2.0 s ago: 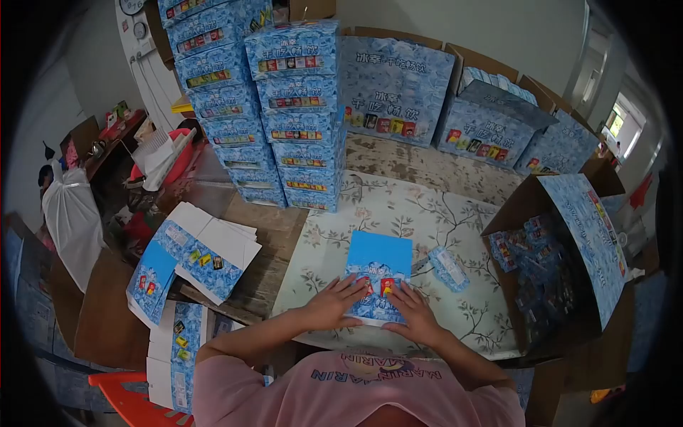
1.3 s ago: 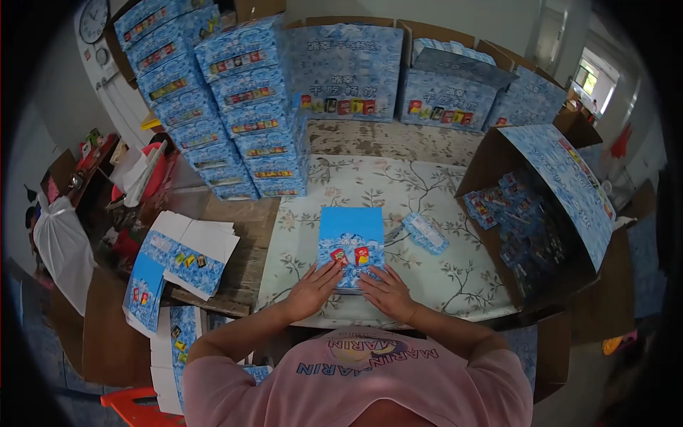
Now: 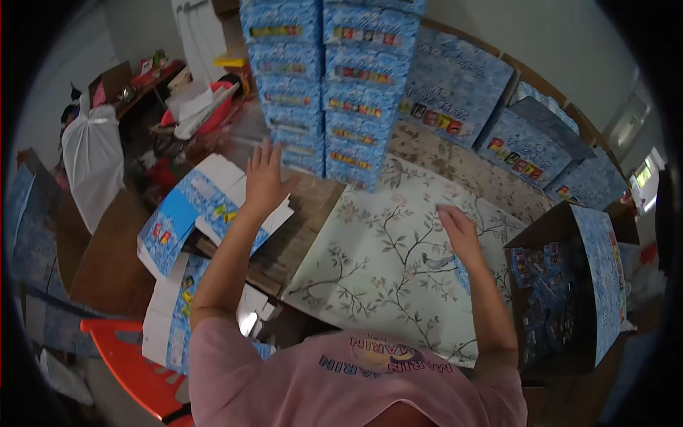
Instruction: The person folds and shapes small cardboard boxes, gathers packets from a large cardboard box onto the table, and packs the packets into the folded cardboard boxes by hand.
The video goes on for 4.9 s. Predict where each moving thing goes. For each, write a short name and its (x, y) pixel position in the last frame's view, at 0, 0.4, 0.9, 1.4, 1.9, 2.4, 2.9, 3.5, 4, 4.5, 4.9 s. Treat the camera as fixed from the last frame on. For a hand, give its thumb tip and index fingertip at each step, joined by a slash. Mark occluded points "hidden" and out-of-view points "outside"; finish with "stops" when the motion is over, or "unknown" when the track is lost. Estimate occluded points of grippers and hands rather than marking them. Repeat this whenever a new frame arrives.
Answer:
blue and white folding box: (208, 203) (215, 216) (495, 371) (488, 233) (429, 252) (390, 222) (401, 241) (406, 237) (410, 247) (402, 268) (397, 276)
left hand: (297, 171)/(282, 140) (252, 248)/(245, 244) (447, 203)/(434, 190) (469, 243)/(492, 218) (423, 261)/(416, 230) (352, 233)/(342, 193) (363, 237)/(355, 214) (360, 238)/(371, 205) (372, 230)/(378, 231) (374, 254)/(366, 237) (372, 242)/(368, 230)
right hand: (442, 215)/(438, 207) (444, 291)/(448, 281) (425, 258)/(437, 231) (459, 236)/(456, 246) (461, 296)/(471, 297) (400, 260)/(406, 247) (392, 236)/(395, 231) (391, 233)/(395, 230) (407, 227)/(400, 228) (440, 200)/(439, 204) (397, 264)/(411, 230)

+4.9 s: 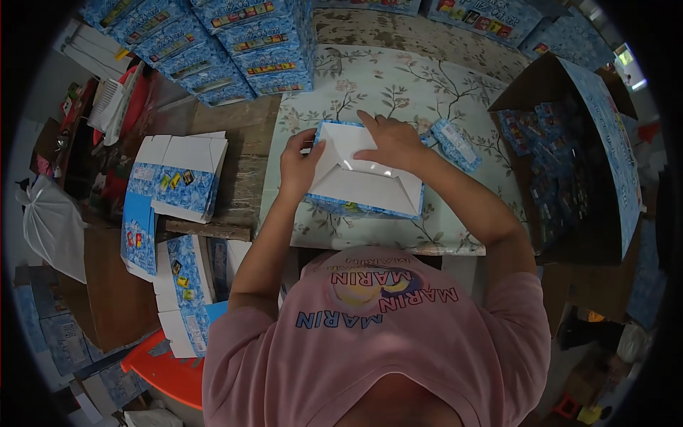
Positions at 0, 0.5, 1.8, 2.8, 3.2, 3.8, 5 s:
blue and white folding box: (366, 173) (460, 176) (460, 176) (460, 176) (460, 176) (437, 74) (353, 116)
left hand: (322, 145)/(314, 133) (241, 115)/(232, 76) unknown
right hand: (360, 159)/(364, 115) (479, 88)/(463, 44) unknown

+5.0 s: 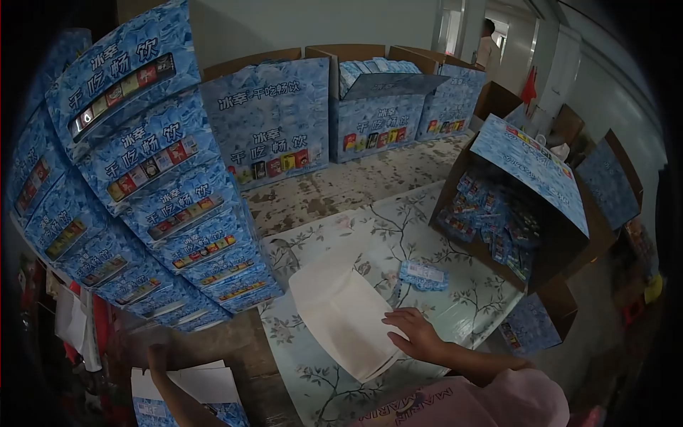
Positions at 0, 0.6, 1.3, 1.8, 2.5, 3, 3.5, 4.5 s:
blue and white folding box: (344, 312) (350, 315) (350, 307) (332, 311) (331, 305) (319, 307) (320, 313) (337, 304)
single blue packet: (423, 276) (423, 276) (423, 276) (412, 272) (435, 303) (432, 321) (432, 321) (433, 345)
left hand: (174, 327)/(172, 323) (152, 344)/(150, 343) (379, 365)/(380, 362) (361, 360)/(356, 360) (378, 355)/(366, 339) (366, 360)/(344, 328) (366, 364)/(345, 330) (431, 360)/(435, 331)
right hand: (391, 337)/(385, 321) (395, 333)/(388, 325) (409, 324)/(404, 309) (421, 287)/(420, 270) (446, 303)/(442, 292) (496, 211)/(501, 207) (476, 213)/(482, 207) (459, 289)/(462, 279)

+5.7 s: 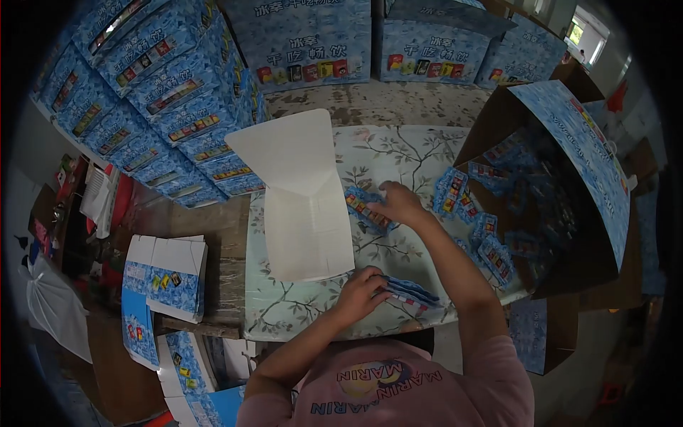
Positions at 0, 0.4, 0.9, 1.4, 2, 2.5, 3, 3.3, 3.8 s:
bunch of blue packets: (408, 296) (405, 292) (412, 276) (417, 287) (420, 297) (431, 293) (429, 291) (426, 285) (419, 286)
left hand: (388, 298)/(384, 287) (388, 295)/(381, 280) (395, 267)/(390, 256) (394, 290)/(391, 279) (399, 309)/(409, 273) (411, 307)/(420, 266) (410, 307)/(416, 269) (399, 308)/(404, 266) (411, 306)/(405, 256)
right hand: (370, 212)/(378, 202) (406, 244)/(411, 231) (440, 187)/(443, 170) (469, 252)/(476, 252) (486, 259)/(493, 243) (452, 239)/(453, 228) (496, 228)/(498, 220) (452, 279)/(450, 266) (428, 306)/(436, 272)

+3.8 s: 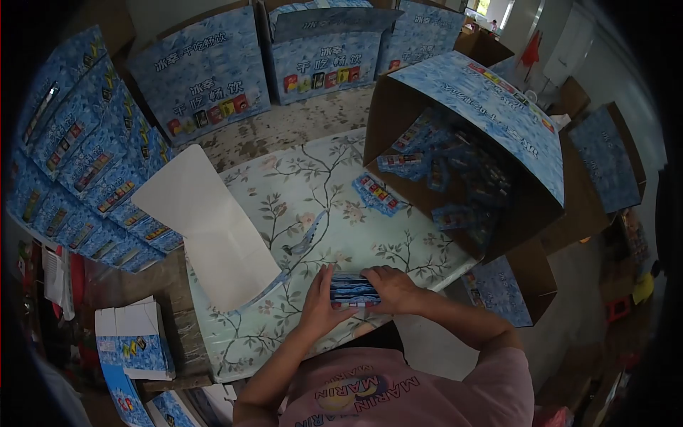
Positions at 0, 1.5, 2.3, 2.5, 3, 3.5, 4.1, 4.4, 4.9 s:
bunch of blue packets: (353, 289) (228, 286) stops
bunch of blue packets: hidden hidden hidden hidden (374, 194) (369, 273) stops
left hand: (353, 310)/(329, 265) (202, 298)/(198, 290) (324, 284)/(314, 262) (324, 285)/(314, 264) (339, 274)/(314, 240) (356, 282)/(350, 248) (358, 283)/(353, 258) stops
right hand: (371, 305)/(367, 271) (236, 251)/(234, 239) (408, 151)/(426, 146) (405, 158)/(421, 152) (381, 205)/(374, 187) (475, 179)/(472, 175) (498, 174)/(497, 158) (489, 189)/(495, 176) (478, 168)/(470, 156)

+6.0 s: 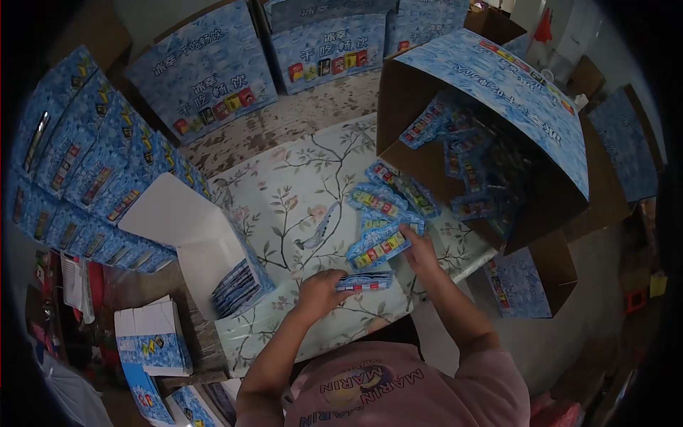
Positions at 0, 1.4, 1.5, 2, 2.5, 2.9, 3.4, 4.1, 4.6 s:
bunch of blue packets: (364, 281) (370, 271) (371, 273) (373, 277) (370, 290) (375, 282) (374, 287) (366, 284) (209, 229)
left hand: (351, 293)/(344, 277) (357, 289)/(348, 250) (358, 290)/(350, 252) (360, 292)/(351, 259) (359, 308)/(349, 279) (361, 299)/(351, 260) (360, 307)/(354, 266) (362, 302)/(340, 258) (250, 273)/(233, 269)
right hand: (407, 222)/(404, 217) (393, 201)/(401, 192) (380, 217)/(380, 205) (380, 208)/(382, 203) (382, 229)/(381, 225) (361, 241)/(363, 243) (353, 180)/(359, 172) (384, 303)/(384, 267) (222, 256)/(231, 209)

